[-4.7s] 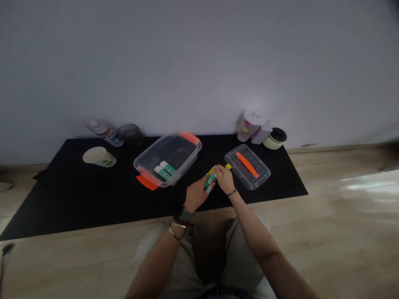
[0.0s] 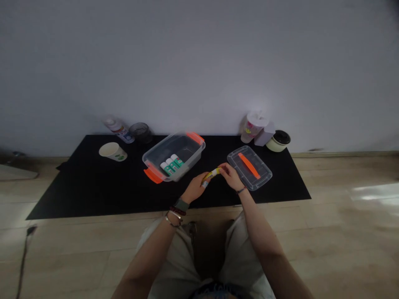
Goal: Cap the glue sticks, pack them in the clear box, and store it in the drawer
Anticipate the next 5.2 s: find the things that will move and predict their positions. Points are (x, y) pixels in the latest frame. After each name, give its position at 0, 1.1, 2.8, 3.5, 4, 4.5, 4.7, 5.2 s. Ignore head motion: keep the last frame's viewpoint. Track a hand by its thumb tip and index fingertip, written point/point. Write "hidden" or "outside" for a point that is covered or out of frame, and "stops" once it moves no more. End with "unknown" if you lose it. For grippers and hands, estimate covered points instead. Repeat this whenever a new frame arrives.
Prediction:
clear plastic box with orange latches: (175, 158) (175, 158) (175, 158) (175, 158) (175, 158) (177, 160) (189, 161) (207, 169)
yellow glue stick: (209, 175) (223, 188) (184, 151) (184, 158) (196, 168) (215, 183) stops
yellow glue stick cap: (218, 170) (227, 180) (183, 137) hidden hidden (188, 154) stops
left hand: (209, 179)/(212, 175) (223, 186)/(225, 180) (188, 146)/(182, 133) (188, 156)/(182, 151) (191, 154)/(190, 153) (183, 171)/(189, 163) (184, 178)/(195, 169) (197, 188)/(210, 183)
right hand: (219, 169)/(218, 169) (228, 171)/(229, 183) (222, 177)/(221, 166) (224, 192)/(221, 186) (224, 194)/(221, 189) (223, 197)/(220, 194) (226, 196)/(223, 195) (250, 181)/(248, 180)

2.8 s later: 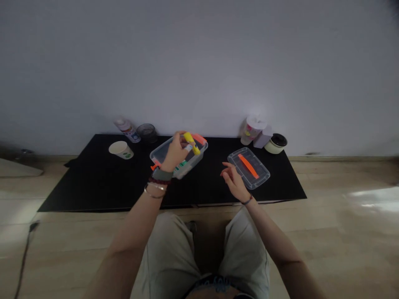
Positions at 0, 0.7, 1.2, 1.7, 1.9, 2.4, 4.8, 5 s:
clear plastic box with orange latches: (180, 156) (180, 156) (180, 156) (181, 158) (193, 160) (209, 167) (212, 170) (212, 170)
clear lid with orange handle: (249, 168) (249, 168) (249, 168) (249, 168) (249, 168) (251, 166) (213, 165) (212, 167)
yellow glue stick: (193, 145) (189, 156) (201, 164) (218, 175) stops
yellow glue stick cap: (188, 137) hidden hidden (191, 153) (191, 153) (191, 153) hidden hidden
left hand: (193, 145)/(187, 134) (191, 156)/(186, 151) (194, 153)/(193, 153) (187, 169)/(192, 162) (188, 176)/(198, 167) (200, 185)/(212, 181) (179, 166)/(189, 162) (180, 166)/(189, 163)
right hand: (224, 174)/(222, 164) (224, 189)/(222, 183) (225, 191)/(222, 186) (223, 193)/(220, 191) (227, 192)/(224, 192) (249, 180)/(248, 180) (222, 170)/(220, 164) (221, 170)/(219, 165)

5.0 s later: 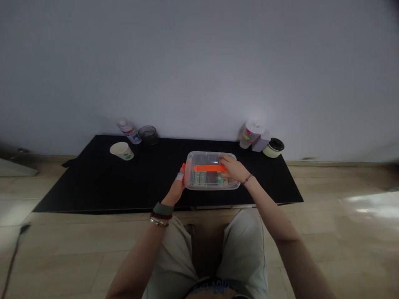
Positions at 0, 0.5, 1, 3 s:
clear plastic box with orange latches: (211, 173) (212, 172) (211, 172) (214, 164)
clear lid with orange handle: (212, 169) (212, 170) (212, 170) (215, 160)
left hand: (181, 168)/(189, 165) (187, 166)/(185, 158) (201, 162)/(199, 150) (196, 161)/(191, 150)
right hand: (221, 173)/(219, 167) (212, 171)/(215, 157) (208, 172)/(213, 155) (235, 157)/(237, 153)

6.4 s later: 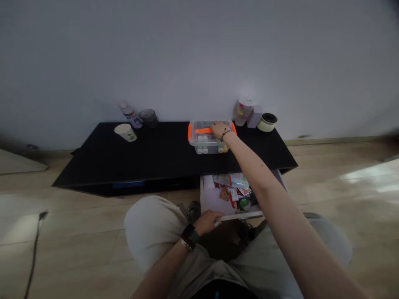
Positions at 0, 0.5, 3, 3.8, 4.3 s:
clear plastic box with orange latches: (212, 140) (245, 166) (227, 198) hidden hidden
clear lid with orange handle: (212, 131) (245, 160) (227, 196) hidden hidden
white cabinet drawer: (242, 197) (246, 199) (246, 199) (246, 183) (246, 179)
left hand: (220, 225)/(225, 218) (220, 225)/(225, 217) (217, 224)/(224, 206) (213, 186)/(214, 167) (211, 178)/(214, 163)
right hand: (212, 137)/(211, 130) (243, 166)/(241, 157) (226, 199)/(221, 185) (232, 187)/(225, 168) (233, 177)/(226, 163)

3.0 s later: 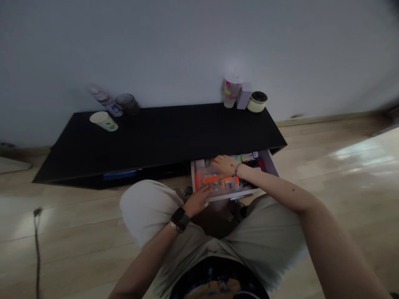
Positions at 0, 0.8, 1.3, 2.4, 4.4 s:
white cabinet drawer: (236, 180) (236, 165) (236, 161) (231, 161) (231, 161)
left hand: (208, 204)/(214, 188) (203, 170)/(203, 152) (201, 163)/(203, 147) (194, 136)/(194, 126) unknown
right hand: (215, 181)/(211, 168) (223, 170)/(215, 151) (223, 160)/(215, 147) (209, 136)/(206, 133) unknown

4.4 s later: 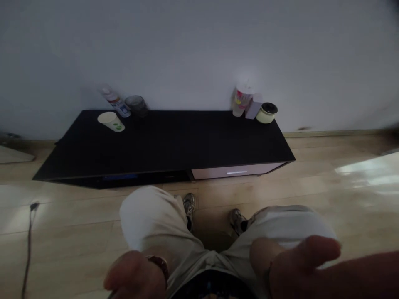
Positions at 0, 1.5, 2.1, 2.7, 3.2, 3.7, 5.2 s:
clear plastic box with orange latches: hidden hidden (219, 185) (228, 183) (237, 181) (230, 156) (207, 139)
clear lid with orange handle: hidden hidden (219, 182) (228, 177) (237, 172) (230, 144) (206, 134)
white cabinet drawer: (236, 171) hidden (238, 187) (241, 193) (240, 196) (235, 186) (228, 169)

